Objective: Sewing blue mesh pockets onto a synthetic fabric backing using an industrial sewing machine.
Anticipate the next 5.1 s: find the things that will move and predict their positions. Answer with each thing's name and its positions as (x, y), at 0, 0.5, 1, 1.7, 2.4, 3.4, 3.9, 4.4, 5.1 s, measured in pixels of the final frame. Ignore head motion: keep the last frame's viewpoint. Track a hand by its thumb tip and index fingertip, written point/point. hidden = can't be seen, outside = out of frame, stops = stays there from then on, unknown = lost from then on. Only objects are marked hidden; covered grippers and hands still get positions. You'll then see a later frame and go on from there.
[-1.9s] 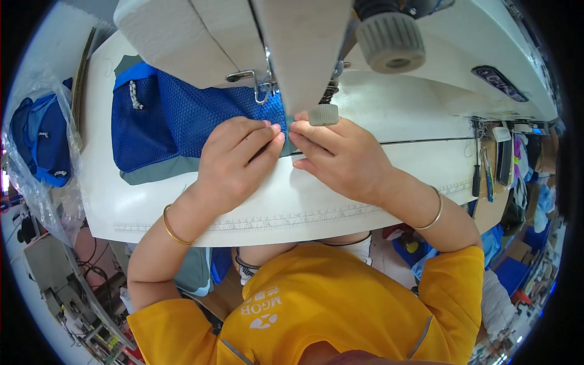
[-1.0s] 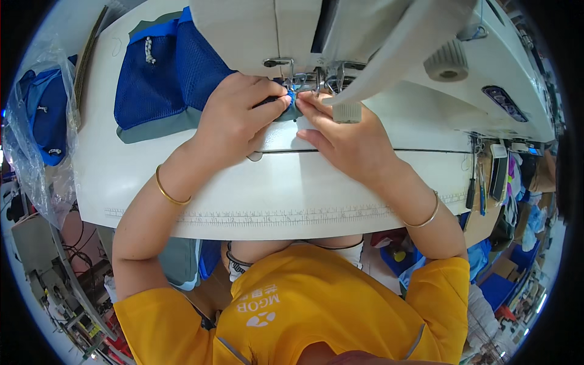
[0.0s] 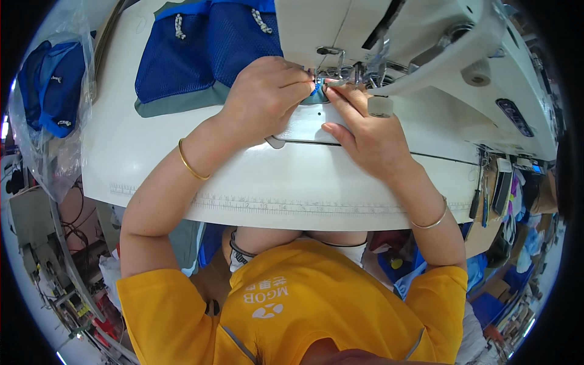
gray fabric panel with blue mesh pockets: (214, 55) (215, 68) (278, 175) (278, 178) (276, 178) (278, 180) (271, 179) (265, 175) (267, 170)
left hand: (299, 99)/(307, 90) (209, 120)/(198, 94) (296, 109)/(287, 93) (282, 80)/(277, 78) (288, 85)/(283, 77) (294, 120)/(312, 100) (280, 119)/(311, 97) (289, 130)/(305, 99) (279, 124)/(302, 100)
right hand: (327, 127)/(329, 94) (329, 127)/(336, 114) (343, 110)/(345, 106) (320, 115)/(330, 134) (323, 114)/(313, 114) (304, 128)/(299, 146) (292, 181)/(303, 152) (286, 206)/(298, 167) (307, 106)/(308, 124)

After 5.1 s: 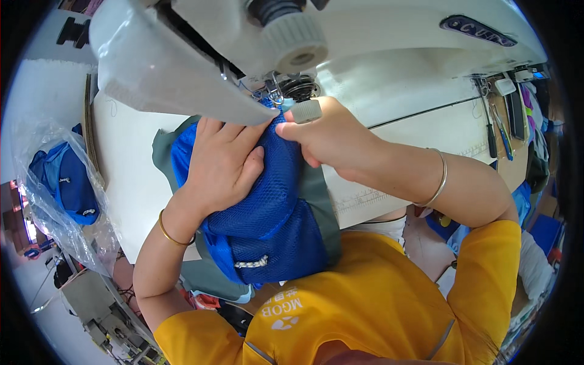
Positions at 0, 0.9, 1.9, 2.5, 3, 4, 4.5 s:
gray fabric panel with blue mesh pockets: (260, 196) (259, 197) (250, 197) (244, 190) (251, 191) (257, 184) (255, 185)
left hand: (254, 151)/(266, 119) (261, 151)/(270, 116) (264, 141)/(276, 111) (256, 136)/(277, 105) (272, 215)/(280, 169) (250, 195)/(264, 176) (259, 192)/(257, 177)
right hand: (269, 124)/(280, 139) (283, 181)/(288, 155) (296, 191)/(294, 169) (292, 199)/(289, 171) (304, 213)/(293, 180) (304, 183)/(289, 164) (285, 180)/(263, 167)

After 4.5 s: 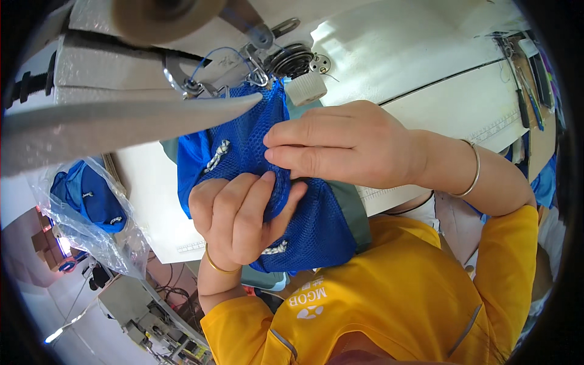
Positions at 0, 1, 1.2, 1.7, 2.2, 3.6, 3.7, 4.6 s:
left hand: (277, 184)/(270, 170) (303, 204)/(311, 180) (304, 203)/(311, 180) (305, 203)/(315, 177) (307, 204)/(316, 180) (288, 128)/(280, 102) (286, 129)/(280, 102) (283, 139)/(282, 109)
right hand: (303, 169)/(275, 159) (350, 212)/(342, 192) (349, 213)/(340, 188) (333, 159)/(320, 134) (340, 190)/(320, 164) (334, 182)/(310, 156) (332, 183)/(311, 158) (327, 178)/(309, 154)

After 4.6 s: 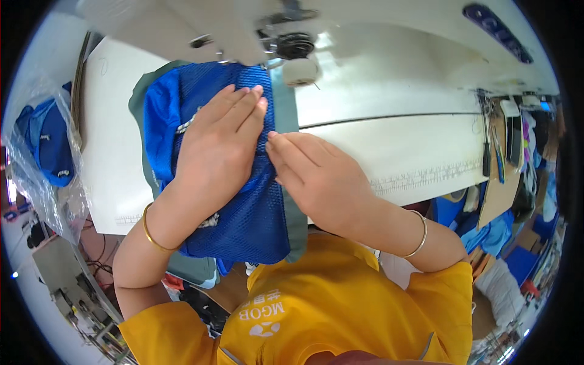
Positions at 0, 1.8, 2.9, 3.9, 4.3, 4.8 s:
gray fabric panel with blue mesh pockets: (224, 164) (220, 146) (220, 133) (215, 128) (217, 126) (218, 122)
left hand: (251, 129)/(260, 100) (250, 142)/(266, 120) (259, 124)/(267, 103) (258, 106)/(263, 86) (258, 104)/(263, 84) (257, 100)/(262, 84)
right hand: (284, 178)/(273, 149) (296, 186)/(284, 150) (298, 160)/(284, 132) (300, 134)/(283, 107) (301, 132)/(284, 106) (305, 134)/(283, 104)

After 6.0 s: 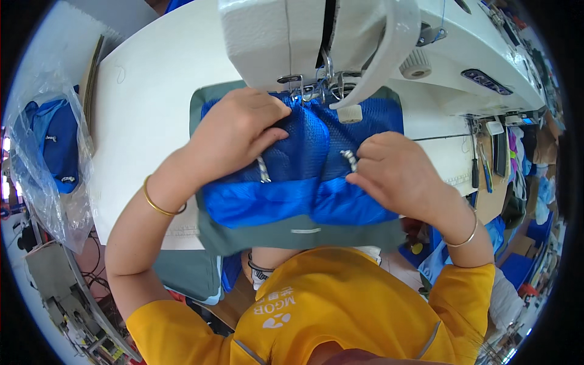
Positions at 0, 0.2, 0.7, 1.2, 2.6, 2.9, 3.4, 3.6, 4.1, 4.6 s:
left hand: (277, 134)/(288, 114) (274, 130)/(275, 120) (277, 153)/(288, 137) (269, 152)/(279, 138) (268, 128)/(279, 117) (274, 121)/(277, 111) (264, 126)/(278, 111) (261, 139)/(275, 121) (263, 139)/(289, 116) (257, 136)/(291, 117)
right hand: (350, 188)/(365, 182) (358, 172)/(371, 168) (371, 162)/(365, 156) (321, 139)/(332, 138) (295, 134)/(317, 132) (303, 121)/(310, 126) (300, 126)/(302, 129) (301, 129)/(305, 132) (299, 135)/(307, 136) (293, 167)/(295, 150)

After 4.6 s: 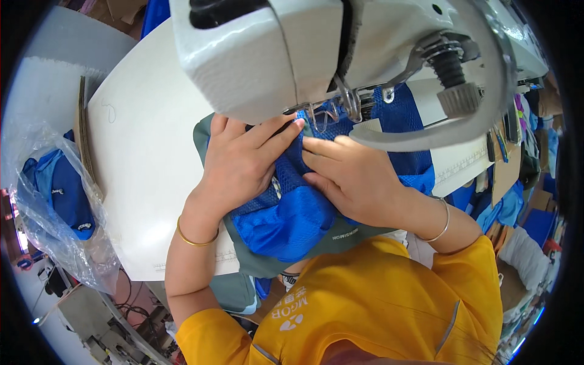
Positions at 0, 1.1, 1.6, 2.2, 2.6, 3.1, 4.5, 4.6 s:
gray fabric panel with blue mesh pockets: (306, 175) (320, 178) (318, 169) (319, 169) (329, 173) (324, 171) stops
left hand: (266, 151)/(297, 125) (279, 152)/(304, 123) (275, 151)/(304, 119) (277, 150)/(304, 119) (305, 215)/(337, 186) (306, 225)/(316, 208) (311, 228)/(320, 210) (319, 235)/(319, 202)
right hand: (310, 178)/(307, 160) (334, 168)/(324, 128) (332, 169)/(325, 130) (333, 168)/(326, 133) (343, 179)/(333, 149) (344, 176)/(333, 150) (311, 188)/(317, 195) (312, 186)/(317, 188)

